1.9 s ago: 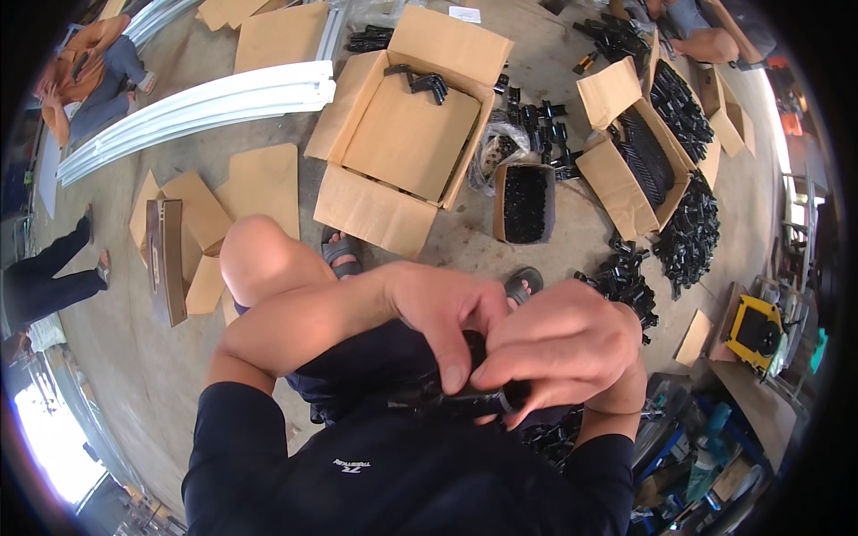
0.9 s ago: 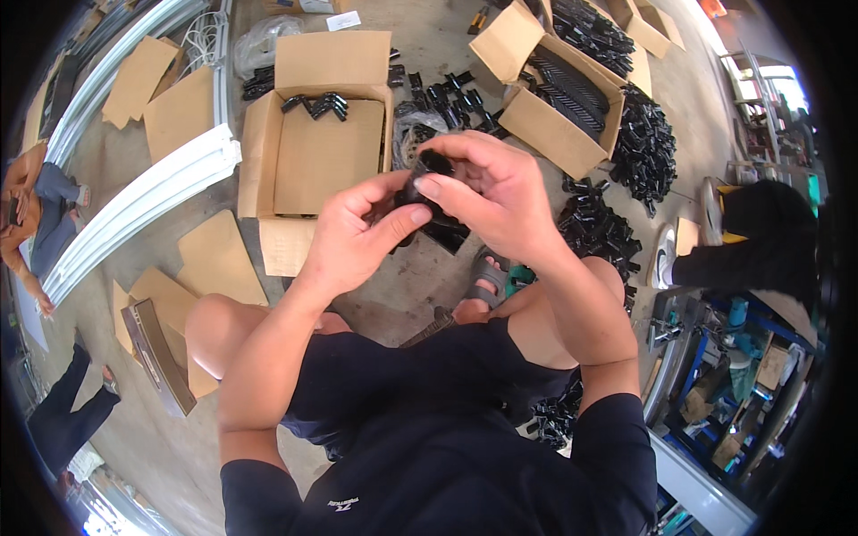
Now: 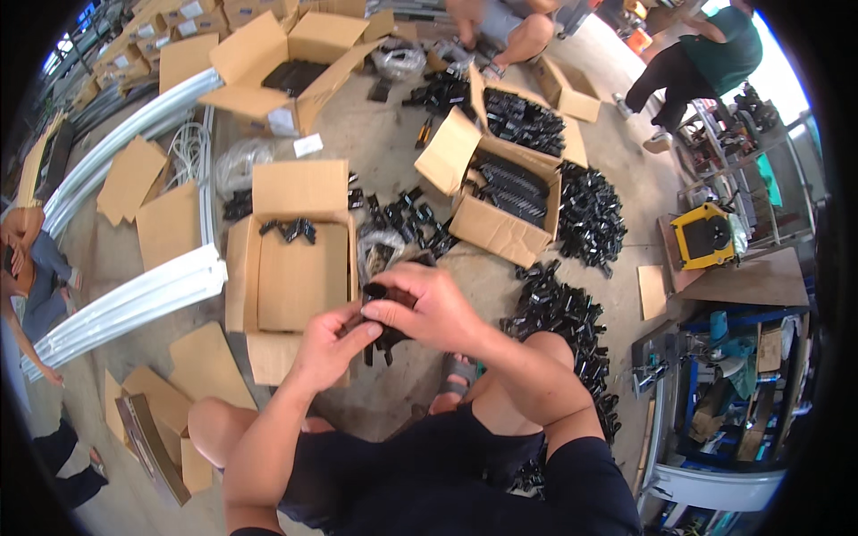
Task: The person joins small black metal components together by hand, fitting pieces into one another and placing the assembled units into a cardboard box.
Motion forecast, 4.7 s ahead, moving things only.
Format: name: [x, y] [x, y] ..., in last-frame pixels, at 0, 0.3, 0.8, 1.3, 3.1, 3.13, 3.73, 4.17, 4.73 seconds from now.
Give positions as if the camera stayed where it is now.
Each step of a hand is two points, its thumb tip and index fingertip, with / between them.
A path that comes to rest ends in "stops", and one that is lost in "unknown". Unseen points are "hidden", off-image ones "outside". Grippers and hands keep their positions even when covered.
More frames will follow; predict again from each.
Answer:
black metal T-shaped pipe connector: [381, 322] [377, 324] [367, 326] [322, 309] [347, 315] [347, 312] [341, 310] [355, 305] [275, 290]
left hand: [376, 329]/[383, 309] [372, 326]/[379, 307] [358, 315]/[373, 311] [311, 303]/[327, 297] [351, 329]/[335, 304] [351, 328]/[335, 304] [350, 326]/[334, 290] [349, 316]/[338, 294] [255, 283]/[254, 265]
right hand: [372, 311]/[374, 285] [366, 303]/[373, 286] [392, 240]/[392, 249] [419, 285]/[419, 280] [358, 313]/[349, 301] [361, 309]/[352, 293] [359, 313]/[347, 284] [355, 297]/[352, 277] [384, 262]/[387, 262]

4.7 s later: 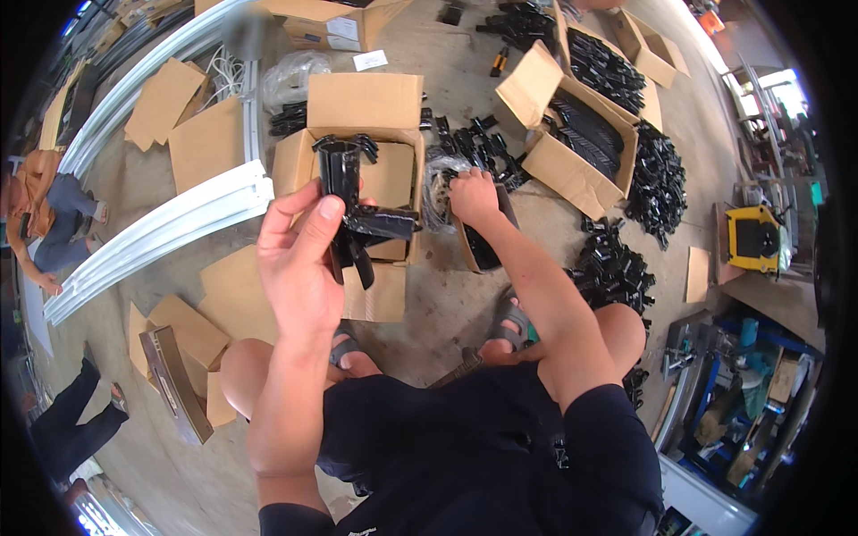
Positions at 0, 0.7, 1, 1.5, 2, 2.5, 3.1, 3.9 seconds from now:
black metal T-shaped pipe connector: [353, 214] [369, 198] [353, 198] [415, 230] [422, 228] [423, 211] stops
left hand: [328, 204]/[326, 181] [353, 206]/[347, 186] [339, 195]/[332, 179] [401, 229]/[390, 209] [417, 226]/[406, 205] [416, 213]/[404, 195] [425, 216]/[414, 196] [420, 222]/[408, 202]
right hand: [455, 190]/[457, 190] [425, 188]/[436, 184] [438, 170]/[443, 165] [444, 222]/[441, 216] [442, 220]/[441, 221] [440, 213]/[443, 208] [445, 211]/[441, 206] [444, 221]/[444, 222]

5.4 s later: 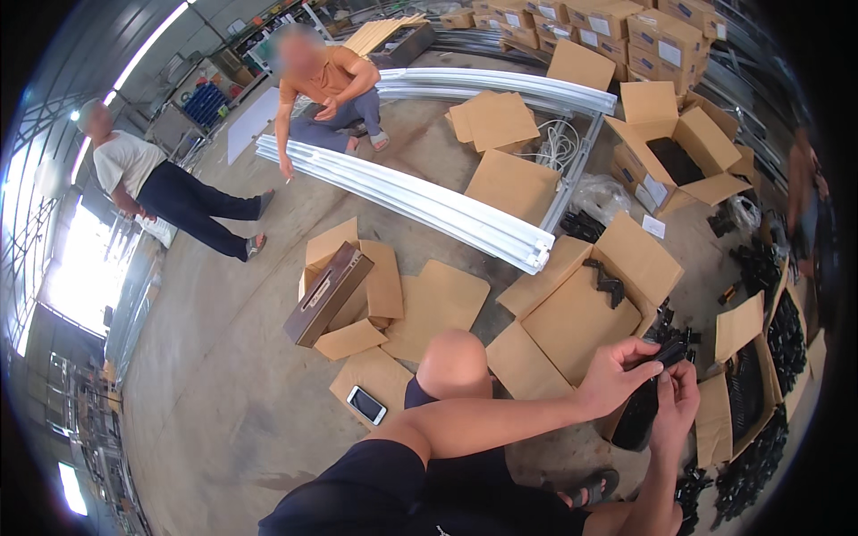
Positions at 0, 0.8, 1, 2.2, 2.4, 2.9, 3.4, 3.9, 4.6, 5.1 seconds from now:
black metal T-shaped pipe connector: [661, 364] [651, 351] [653, 352] [659, 361] [659, 360] [648, 349] [670, 363] [667, 379] [644, 379] [645, 398]
left hand: [656, 365]/[659, 350] [643, 356]/[646, 344] [651, 351]/[653, 340] [656, 364]/[659, 350] [655, 361]/[657, 349] [644, 340]/[644, 333] [659, 377]/[672, 332] [654, 390]/[670, 360] [637, 383]/[648, 368] [634, 415]/[655, 391]
right hand: [667, 374]/[668, 375] [694, 384]/[680, 348] [734, 385]/[734, 329] [665, 371]/[662, 374] [669, 368]/[664, 369] [652, 379]/[660, 360] [694, 370]/[690, 357] [686, 379]/[680, 367] [642, 409]/[660, 384] [646, 412]/[665, 387]

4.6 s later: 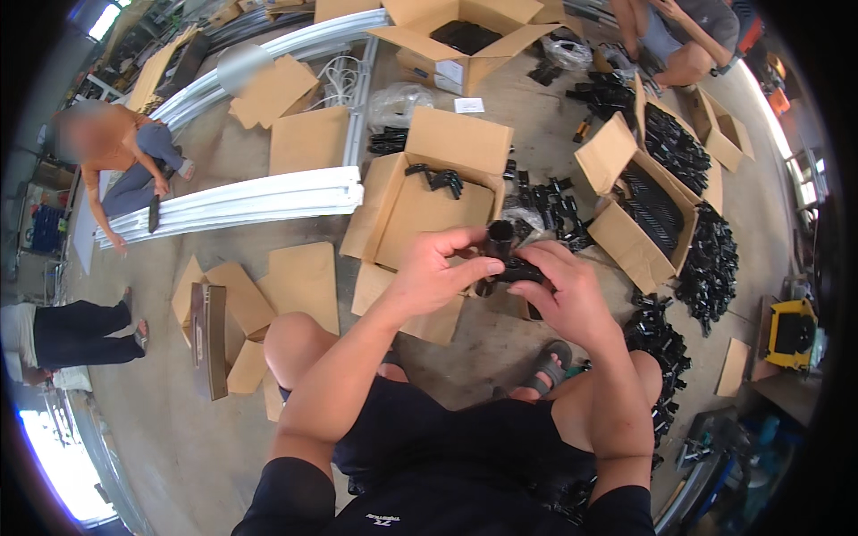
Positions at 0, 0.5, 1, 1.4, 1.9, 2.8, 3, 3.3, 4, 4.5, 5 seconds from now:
black metal T-shaped pipe connector: [503, 260] [514, 279] [520, 271] [520, 268] [521, 267] [524, 269] [519, 270] [462, 231] [436, 222] [455, 229] [466, 250]
left hand: [496, 268]/[502, 246] [514, 301]/[524, 266] [528, 294]/[529, 263] [526, 290]/[525, 260] [528, 289]/[531, 256] [524, 281]/[529, 259] [519, 272]/[526, 257] [461, 217]/[477, 214] [429, 207]/[442, 206] [466, 242]/[456, 228] [463, 270]/[451, 242]
right hand: [519, 291]/[524, 256] [522, 294]/[530, 257] [536, 273]/[538, 245] [537, 271]/[539, 243] [538, 268]/[540, 245] [534, 258]/[536, 235] [543, 248]/[540, 229] [578, 214]/[572, 219] [538, 263]/[541, 261] [547, 262]/[549, 261] [464, 349]/[464, 348]

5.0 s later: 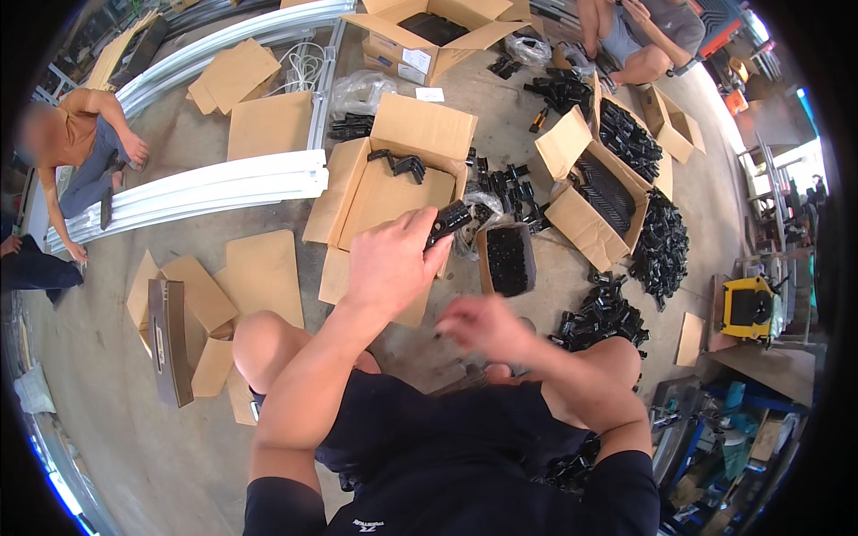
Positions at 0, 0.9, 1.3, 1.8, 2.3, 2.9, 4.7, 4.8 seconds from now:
black metal T-shaped pipe connector: [446, 224] [466, 230] [478, 241] [494, 238] [485, 240] [476, 252] [444, 201] [445, 198]
small black bolt: [438, 334] [499, 260] [497, 244] hidden hidden hidden hidden hidden
left hand: [444, 243]/[432, 216] [459, 251]/[450, 227] [468, 256]/[463, 232] [473, 263]/[476, 234] [466, 268]/[469, 239] [481, 270]/[478, 250] [433, 192]/[427, 181] [433, 190]/[426, 180]
right hand: [444, 323]/[443, 323] [496, 271]/[492, 259] [503, 253]/[506, 239] [490, 257]/[491, 245] [483, 261]/[484, 245] [498, 260]/[490, 227] [460, 250]/[463, 249] [460, 249]/[463, 249]

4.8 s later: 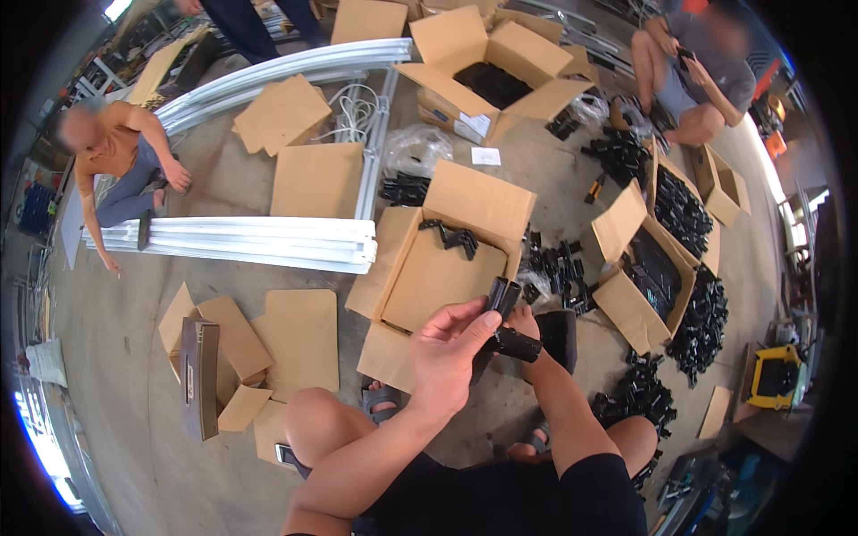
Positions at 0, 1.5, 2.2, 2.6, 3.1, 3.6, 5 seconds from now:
black metal T-shaped pipe connector: [501, 323] [519, 343] [518, 337] [519, 336] [522, 341] [523, 340] [547, 333]
left hand: [490, 316]/[483, 298] [519, 337]/[513, 317] [518, 336]/[511, 316] [516, 339]/[510, 319] [518, 343]/[514, 323] [520, 343]/[516, 322] [545, 341]/[542, 320]
right hand: [503, 325]/[507, 324] [536, 338]/[530, 334] [534, 334]/[527, 333] [534, 344]/[534, 342] [534, 347]/[529, 343] [536, 343]/[533, 339] [560, 336]/[559, 338]

